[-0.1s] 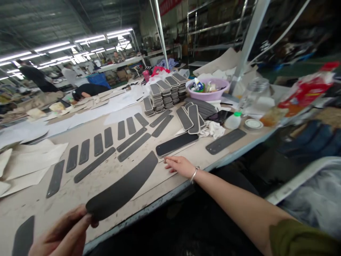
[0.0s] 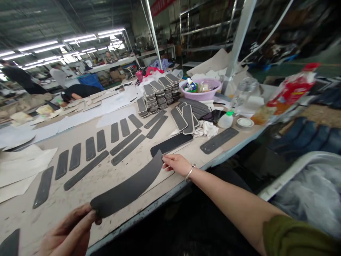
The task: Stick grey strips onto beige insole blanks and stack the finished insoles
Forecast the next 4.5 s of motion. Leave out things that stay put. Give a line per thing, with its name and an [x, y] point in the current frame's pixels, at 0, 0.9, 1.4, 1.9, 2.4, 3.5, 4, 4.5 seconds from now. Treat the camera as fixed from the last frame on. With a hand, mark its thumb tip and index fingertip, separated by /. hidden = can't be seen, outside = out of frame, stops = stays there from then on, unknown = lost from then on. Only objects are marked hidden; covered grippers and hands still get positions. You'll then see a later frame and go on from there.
grey strip: [129, 189] [145, 182] [145, 183] [146, 182] [146, 182] [143, 184] stops
left hand: [99, 210]/[95, 206] [123, 195]/[117, 195] [123, 198]/[120, 196] [124, 196]/[120, 196] [125, 197]/[121, 196] [123, 197]/[125, 193] [126, 193]/[124, 186] [148, 196]/[142, 180]
right hand: [162, 159]/[160, 161] [171, 169]/[175, 171] [171, 170]/[176, 172] [171, 169]/[175, 171] [171, 169]/[175, 171] [147, 207]/[144, 182] [161, 190]/[161, 168] [162, 190]/[160, 168]

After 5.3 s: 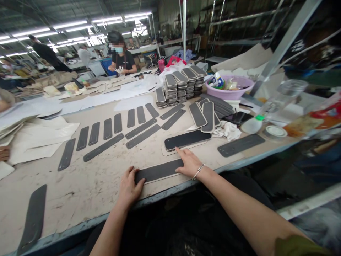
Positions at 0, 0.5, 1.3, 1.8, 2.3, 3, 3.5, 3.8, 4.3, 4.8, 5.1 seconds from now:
beige insole blank: [159, 177] [160, 179] [157, 183] [157, 180] [206, 114] stops
grey strip: [159, 171] [159, 171] [156, 175] [156, 173] [207, 112] stops
beige insole blank with black side: [188, 139] [188, 139] [188, 139] [188, 139] [188, 139] [180, 141] [168, 172] [171, 172] [174, 176] stops
grey strip: [143, 137] [143, 137] [143, 137] [143, 137] [143, 137] [143, 137] [143, 137] [143, 137] [144, 136] [141, 148] [140, 161]
left hand: [142, 177]/[139, 170] [137, 175]/[134, 171] [127, 173]/[125, 178] [133, 173]/[133, 172] [140, 172]/[140, 170] [140, 174]/[142, 171] [133, 172]/[134, 169] [127, 157]/[129, 157] [129, 148]/[130, 151] [112, 165]/[113, 166] [106, 191]/[108, 195]
right hand: [176, 170]/[177, 148] [178, 158]/[178, 161] [176, 162]/[186, 168] [178, 163]/[186, 168] [215, 119]/[219, 118] [188, 143]/[184, 142] [172, 166]/[164, 165] [170, 177]/[164, 172] [170, 178]/[163, 172] [178, 150]/[176, 139] [177, 154]/[173, 155]

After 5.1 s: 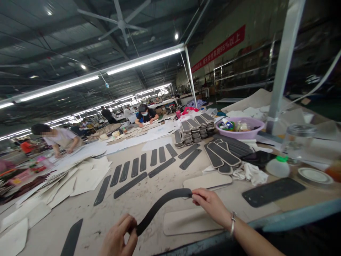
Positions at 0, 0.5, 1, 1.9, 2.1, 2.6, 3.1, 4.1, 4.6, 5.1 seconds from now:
grey strip: [161, 201] [171, 209] [190, 217] [194, 219] [193, 219] [193, 217] [193, 221] [193, 222] [194, 222] [195, 222]
left hand: [135, 227]/[135, 232] [140, 231]/[138, 226] [167, 218]/[164, 219] [168, 217]/[163, 213] [167, 215]/[163, 211] [167, 213]/[163, 208] [170, 221]/[163, 209] [171, 224]/[166, 209] [171, 227]/[171, 221] [171, 229]/[170, 221]
right hand: [194, 196]/[190, 197] [202, 198]/[204, 205] [221, 212]/[224, 217] [223, 217]/[227, 223] stops

